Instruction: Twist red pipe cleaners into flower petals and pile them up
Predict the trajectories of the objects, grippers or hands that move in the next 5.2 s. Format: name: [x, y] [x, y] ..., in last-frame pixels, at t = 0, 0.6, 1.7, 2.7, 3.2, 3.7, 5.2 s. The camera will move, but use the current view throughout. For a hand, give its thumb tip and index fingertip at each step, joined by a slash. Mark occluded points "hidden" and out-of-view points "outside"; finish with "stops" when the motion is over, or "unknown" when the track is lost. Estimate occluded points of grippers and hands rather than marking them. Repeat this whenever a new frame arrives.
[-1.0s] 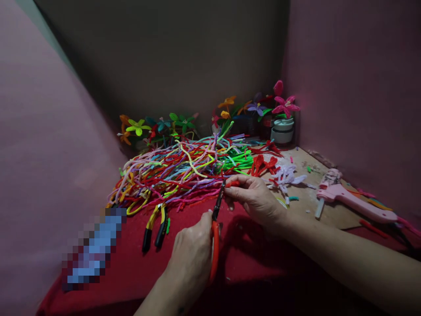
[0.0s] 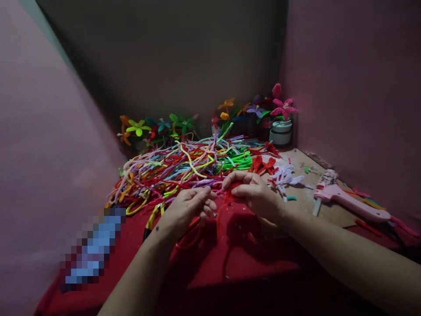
red pipe cleaner petal: [227, 195] [221, 186] [225, 199] [226, 199] [223, 199] [221, 201] [224, 193]
left hand: [211, 191]/[216, 201] [226, 195]/[224, 198] [229, 199]/[222, 205] [230, 203]/[225, 212] [229, 204]/[221, 212] [226, 203]/[219, 212] [223, 199]/[221, 204]
right hand: [234, 194]/[226, 188] [224, 187]/[229, 190] [226, 181]/[227, 190] [226, 182]/[234, 189] [225, 183]/[233, 189] [224, 184]/[231, 193] [223, 190]/[224, 197]

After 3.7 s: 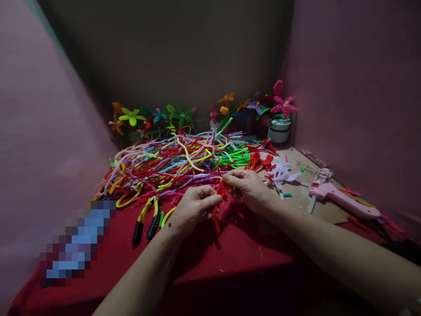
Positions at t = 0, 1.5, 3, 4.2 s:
red pipe cleaner petal: [219, 194] [222, 186] [215, 185] [215, 187]
left hand: [223, 197]/[216, 206] [221, 192]/[219, 198] [217, 188]/[214, 193] [223, 191]/[221, 190]
right hand: [223, 177]/[229, 187] [221, 183]/[222, 191] [220, 198]/[222, 194] [224, 192]/[224, 198]

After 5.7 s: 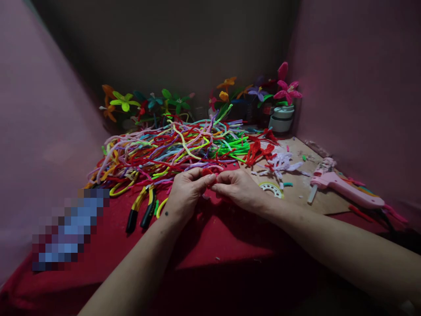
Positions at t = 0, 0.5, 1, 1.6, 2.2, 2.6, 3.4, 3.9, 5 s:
red pipe cleaner petal: [213, 180] [218, 174] [222, 173] [224, 178] [225, 175] [224, 182] [226, 183] [222, 178] [225, 174]
left hand: [216, 177]/[215, 179] [213, 173]/[213, 175] [217, 179]/[217, 182] [222, 181]/[219, 185] [225, 180]/[224, 188] [228, 185]/[224, 197] [231, 189]/[223, 201] [224, 183]/[222, 195] [218, 182]/[218, 188]
right hand: [214, 187]/[220, 195] [216, 179]/[221, 186] [219, 176]/[222, 180] [220, 174]/[223, 176] [220, 171]/[223, 174] [224, 166]/[227, 173] [226, 165]/[235, 170] [220, 173]/[223, 180] [221, 177]/[223, 180]

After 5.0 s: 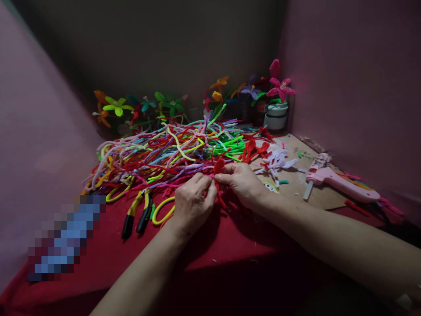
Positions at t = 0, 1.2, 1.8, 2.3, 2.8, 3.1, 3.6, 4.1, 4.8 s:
red and yellow handled scissors: [164, 210] [182, 209] [187, 203] [202, 201] [204, 202] [203, 204] [205, 200] [197, 208] [194, 220]
red pipe cleaner petal: [219, 175] [223, 169] [221, 167] [219, 169] [218, 172] [218, 174] [219, 176] [212, 173] [208, 177]
left hand: [213, 184]/[213, 190] [173, 211]/[177, 202] [184, 206]/[190, 189] [196, 201]/[204, 185] [198, 204]/[204, 187] [195, 204]/[200, 195] [192, 205]/[197, 200] [192, 205]/[193, 199] [207, 170]/[209, 170]
right hand: [215, 178]/[217, 181] [218, 170]/[224, 172] [216, 170]/[223, 172] [216, 176]/[219, 173] [215, 179]/[217, 176] [215, 184]/[219, 178] [216, 182]/[222, 178] [212, 180]/[213, 176] [209, 186]/[213, 196]

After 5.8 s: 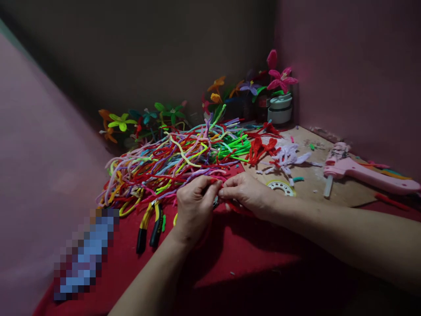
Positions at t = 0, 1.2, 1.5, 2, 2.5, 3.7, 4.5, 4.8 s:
red pipe cleaner petal: [218, 186] [224, 169] [228, 181] [226, 180] [228, 171] [211, 178] [221, 137] [251, 136]
left hand: [221, 184]/[220, 186] [227, 181]/[229, 189] [229, 185]/[229, 196] [228, 186]/[228, 201] [230, 186]/[230, 197] [213, 178]/[212, 180] [236, 144]/[226, 150] [261, 137]/[252, 143]
right hand: [220, 196]/[228, 204] [220, 176]/[222, 180] [224, 168]/[226, 175] [225, 166]/[224, 180] [221, 176]/[223, 184] [216, 197]/[221, 206] [220, 209]/[219, 216] [220, 211]/[215, 214]

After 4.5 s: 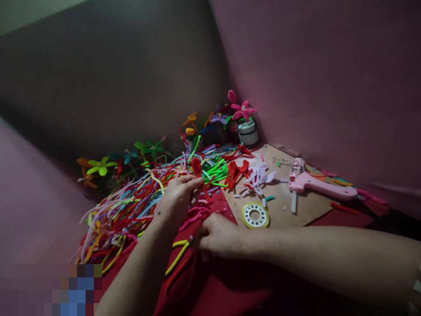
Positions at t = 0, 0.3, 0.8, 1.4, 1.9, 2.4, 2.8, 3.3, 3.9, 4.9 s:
red and yellow handled scissors: [184, 256] [184, 256] [184, 256] [179, 258] [175, 250] stops
red pipe cleaner petal: [197, 170] [227, 161] [232, 174] stops
long red pipe cleaner: hidden hidden hidden hidden hidden hidden hidden [156, 178] [148, 179] [137, 180]
left hand: [206, 180]/[199, 187] [232, 165]/[226, 171] [188, 196]/[185, 203] [175, 260]/[180, 246] [146, 217]/[149, 217] [135, 188]/[136, 180] [136, 191]/[140, 190] [152, 184]/[153, 186] [142, 183]/[144, 183] [129, 185]/[130, 191]
right hand: [202, 247]/[201, 256] [202, 250]/[199, 253] [198, 259]/[200, 263] [184, 257]/[187, 265] [187, 246]/[190, 253] [193, 262]/[194, 266] [192, 263]/[194, 267] [191, 263]/[194, 266] [191, 263]/[194, 267] [180, 238]/[182, 248]

